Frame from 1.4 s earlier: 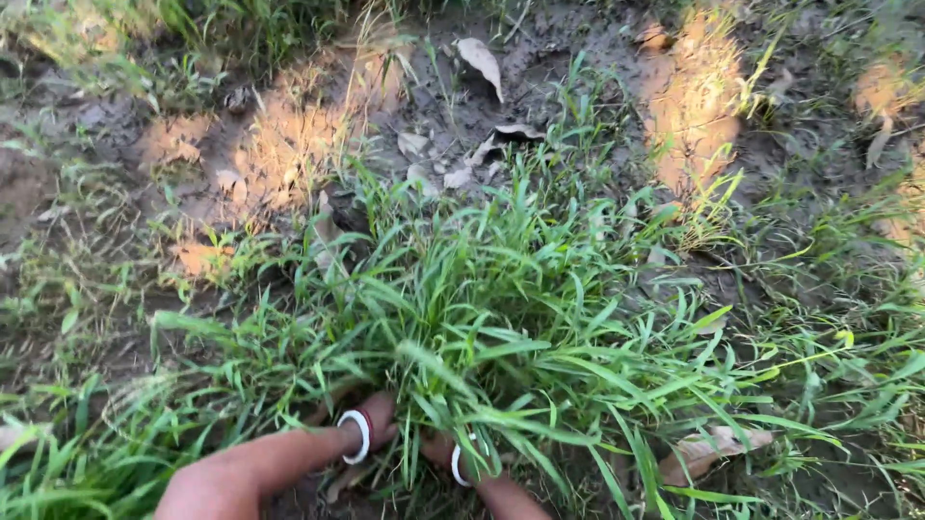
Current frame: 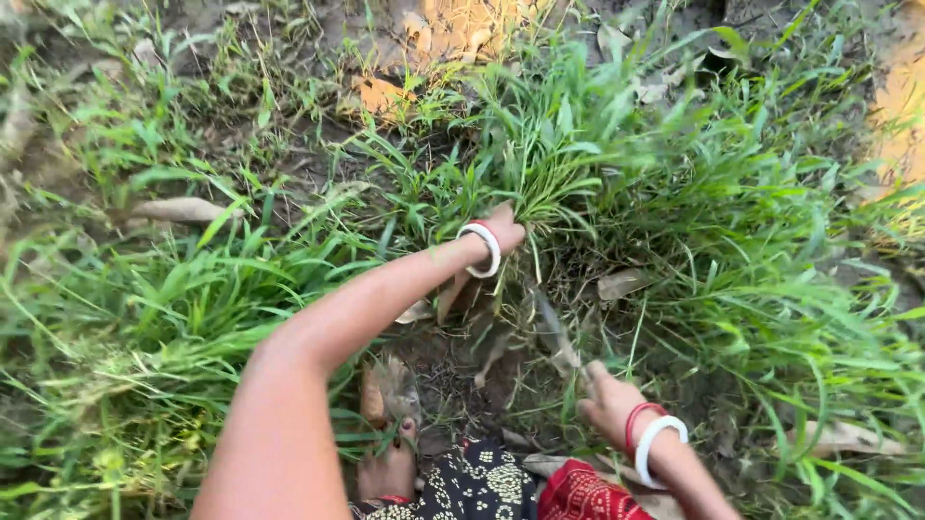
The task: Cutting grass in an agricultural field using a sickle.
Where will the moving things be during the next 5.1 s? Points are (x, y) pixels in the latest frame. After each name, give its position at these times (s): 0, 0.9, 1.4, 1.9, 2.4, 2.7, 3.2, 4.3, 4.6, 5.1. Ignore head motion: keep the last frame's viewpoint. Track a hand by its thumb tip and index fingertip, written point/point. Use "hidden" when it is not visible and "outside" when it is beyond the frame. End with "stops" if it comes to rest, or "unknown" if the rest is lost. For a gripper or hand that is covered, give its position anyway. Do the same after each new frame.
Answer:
sickle with wooden handle: (561, 344) (721, 326) (644, 390) (630, 386) (579, 369) (562, 383) (543, 319) (507, 296) (491, 298) (487, 314)
bunch of green grass: (542, 159) (478, 53) (607, 298) (575, 258) (568, 260) (569, 253) (503, 81) (558, 145) (581, 156) (595, 187)
left hand: (522, 226)/(520, 212) (460, 39)/(473, 44) (505, 295)/(507, 287) (480, 272)/(473, 268) (470, 280)/(461, 277) (475, 280)/(468, 275) (410, 408)/(406, 387) (485, 216)/(487, 195) (490, 206)/(495, 195) (495, 208)/(494, 209)
right hand: (584, 401)/(590, 373) (696, 404)/(710, 378) (640, 425)/(642, 398) (642, 451)/(642, 430) (587, 411)/(591, 383) (574, 429)/(579, 401) (560, 391)/(559, 370) (501, 331)/(508, 316) (484, 340)/(492, 325) (486, 361)/(495, 344)

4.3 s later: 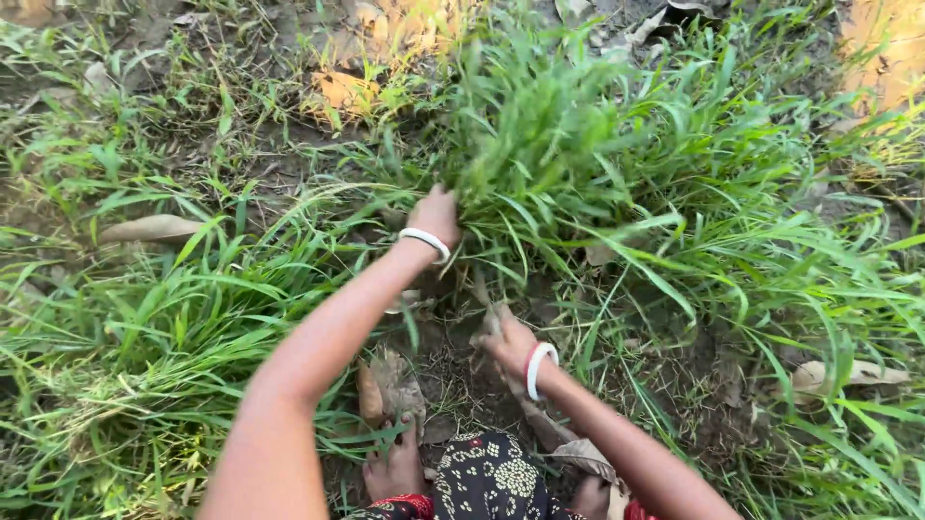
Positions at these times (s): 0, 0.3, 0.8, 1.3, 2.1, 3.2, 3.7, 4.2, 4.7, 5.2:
sickle with wooden handle: (487, 306) (469, 311) (466, 329) (508, 314) (439, 288) (547, 313) (536, 315) (530, 330) (519, 342) (541, 328)
bunch of green grass: (520, 144) (546, 152) (564, 182) (341, 88) (473, 123) (325, 26) (371, 129) (491, 222) (462, 161) (403, 68)
left hand: (455, 226)/(454, 204) (460, 214)/(464, 202) (466, 215)/(465, 216) (339, 184)/(328, 181) (419, 196)/(416, 181) (253, 62)/(236, 63) (392, 239)/(374, 239) (416, 274)/(410, 257) (433, 250)/(423, 243) (394, 145)/(393, 114)
right hand: (484, 343)/(491, 326) (467, 356)/(474, 339) (470, 379)/(478, 359) (514, 370)/(522, 356) (436, 321)/(437, 307) (548, 387)/(551, 348) (543, 364)/(543, 328) (523, 358)/(525, 327) (531, 396)/(533, 353) (553, 406)/(553, 373)

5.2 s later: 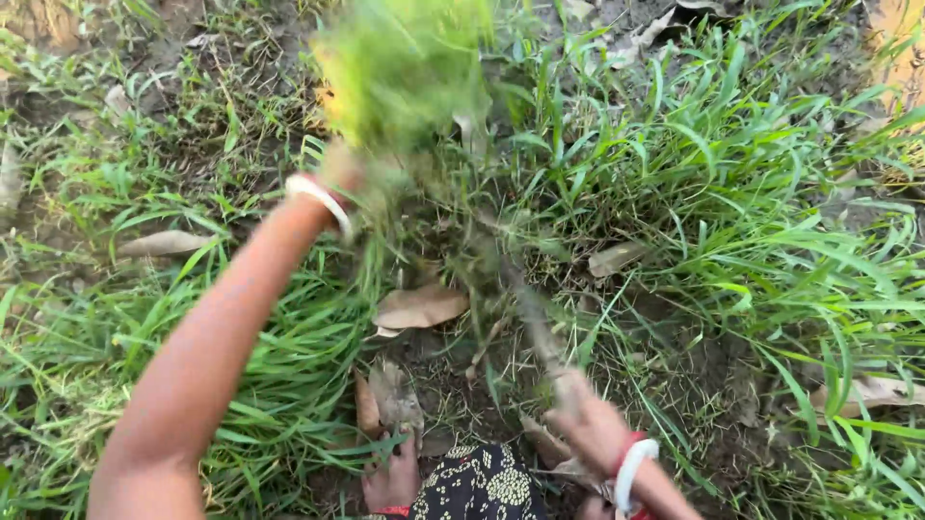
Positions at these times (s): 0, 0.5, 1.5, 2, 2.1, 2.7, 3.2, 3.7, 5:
sickle with wooden handle: (541, 335) (564, 319) (494, 290) (505, 277) (502, 272) (519, 263) (504, 276) (478, 307) (567, 342)
bunch of green grass: (405, 79) (343, 59) (524, 104) (497, 67) (404, 46) (500, 130) (318, 85) (408, 86) (639, 205)
left hand: (395, 153)/(395, 124) (392, 156)/(382, 150) (457, 181)/(465, 160) (408, 140)/(406, 120) (358, 124)/(344, 102) (443, 214)/(446, 189) (389, 171)/(377, 167) (424, 169)/(410, 167) (530, 240)/(534, 226)
right hand: (551, 414)/(552, 381) (575, 379)/(572, 352) (496, 326)/(503, 295) (501, 333)/(509, 303) (500, 330)/(506, 305) (505, 298)/(514, 277) (505, 331)/(513, 298) (498, 373)/(496, 339) (567, 392)/(571, 358)

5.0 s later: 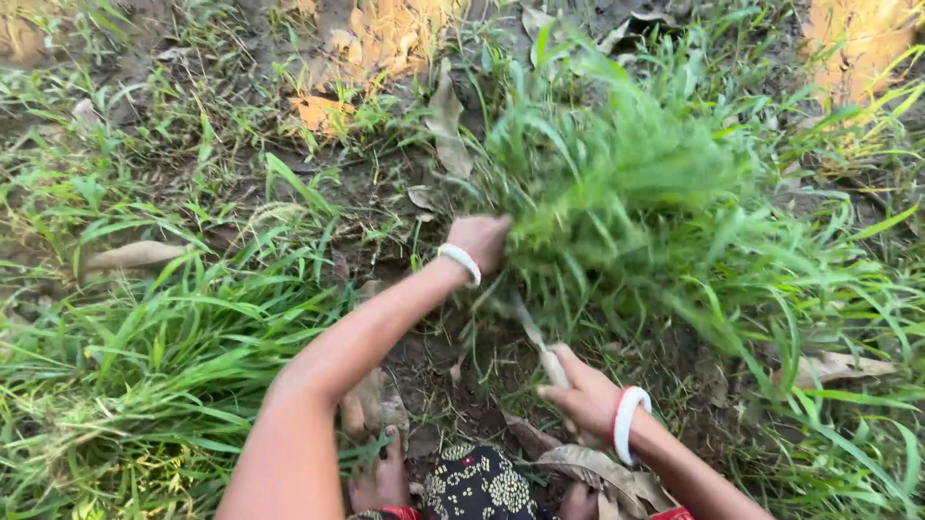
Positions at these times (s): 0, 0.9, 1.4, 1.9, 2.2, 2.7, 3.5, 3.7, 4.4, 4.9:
sickle with wooden handle: (538, 341) (580, 320) (609, 358) (650, 389) (625, 346) (600, 327) (575, 406) (614, 397) (580, 306) (580, 289)
bunch of green grass: (600, 202) (360, 47) (612, 234) (635, 262) (511, 130) (557, 130) (635, 158) (629, 164) (632, 173) (614, 176)
left hand: (497, 242)/(500, 228) (392, 131)/(371, 109) (515, 285)/(514, 267) (526, 263)/(533, 247) (499, 216)/(485, 209) (523, 225)/(505, 215) (557, 193)/(551, 194) (536, 217)/(540, 195) (528, 228)/(531, 204) (502, 222)/(511, 191)
right hand: (540, 390)/(543, 356) (588, 390)/(590, 356) (594, 387)/(602, 356) (628, 407)/(633, 387) (625, 410)/(628, 381) (597, 377)/(603, 339) (586, 476)/(584, 434) (614, 474)/(614, 432) (581, 329)/(583, 327) (573, 326)/(577, 313)

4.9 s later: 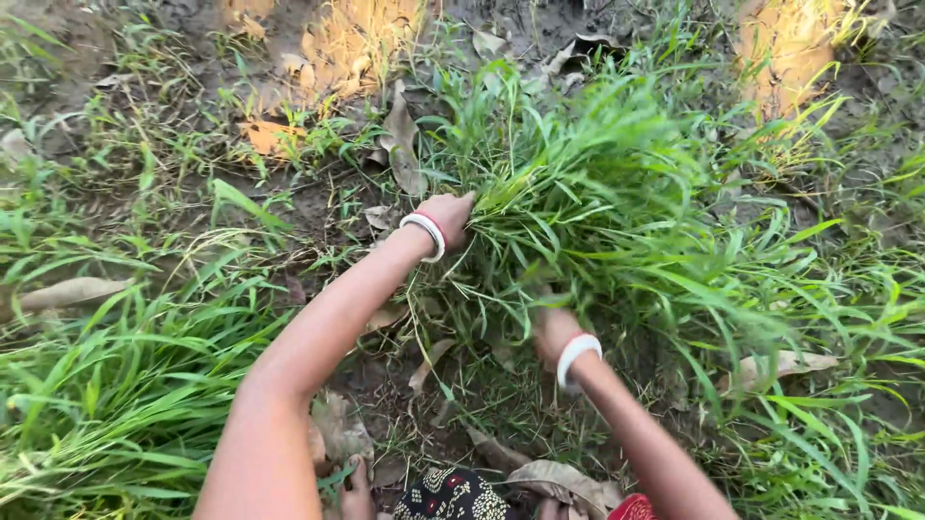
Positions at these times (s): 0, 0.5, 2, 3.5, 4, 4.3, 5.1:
sickle with wooden handle: (541, 292) (582, 348) (566, 334) (613, 370) (614, 395) (559, 369) (567, 401)
bunch of green grass: (564, 181) (573, 255) (603, 190) (548, 181) (558, 176) (594, 198) (629, 263)
left hand: (460, 229)/(467, 199) (445, 250)/(462, 231) (518, 254)/(508, 240) (497, 271)/(502, 262) (502, 267)/(506, 256) (508, 273)/(508, 258) (515, 301)/(524, 275)
right hand: (536, 328)/(539, 315) (564, 366)/(569, 352) (560, 365)/(570, 334) (606, 431)/(622, 397) (612, 462)/(621, 426) (548, 398)/(557, 359) (551, 429)/(561, 427)

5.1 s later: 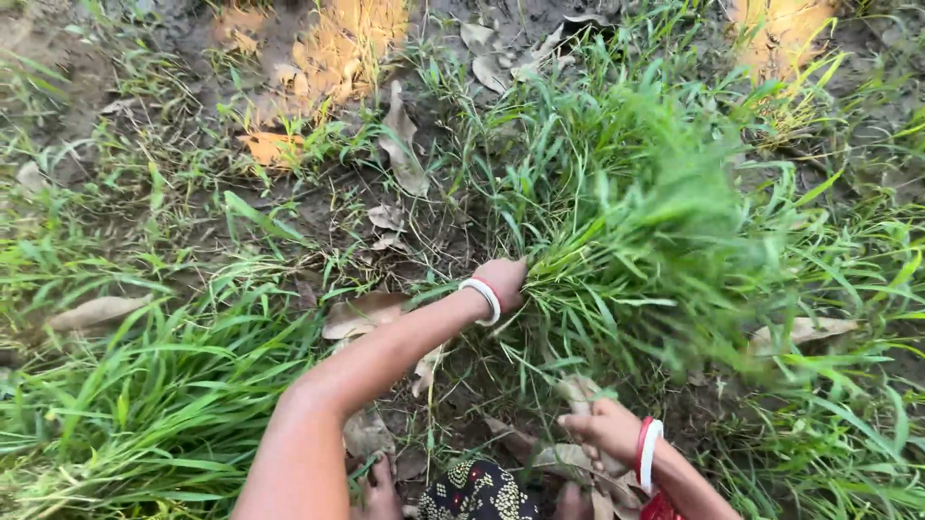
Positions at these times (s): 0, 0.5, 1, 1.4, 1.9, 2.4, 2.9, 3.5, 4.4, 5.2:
sickle with wooden handle: (575, 390) (568, 385) (609, 410) (655, 395) (642, 386) (585, 359) (625, 427) (600, 351) (539, 340) (548, 309)
bunch of green grass: (629, 246) (621, 255) (618, 269) (292, 49) (529, 162) (688, 272) (696, 296) (365, 64) (615, 199) (197, 88)
left hand: (517, 293)/(523, 266) (511, 292)/(511, 271) (496, 297)/(507, 271) (342, 136)/(336, 129) (535, 258)/(515, 245) (589, 266)/(593, 254) (578, 306)/(591, 284) (411, 149)/(396, 135) (511, 243)/(515, 225) (270, 159)/(253, 150)
right hand: (561, 418)/(571, 416) (555, 407)/(561, 384) (598, 441)/(604, 432) (668, 468)/(665, 427) (635, 435)/(639, 400) (568, 381)/(587, 346) (605, 459)/(612, 427) (596, 417)/(603, 388) (537, 395)/(547, 359) (554, 375)/(558, 339)

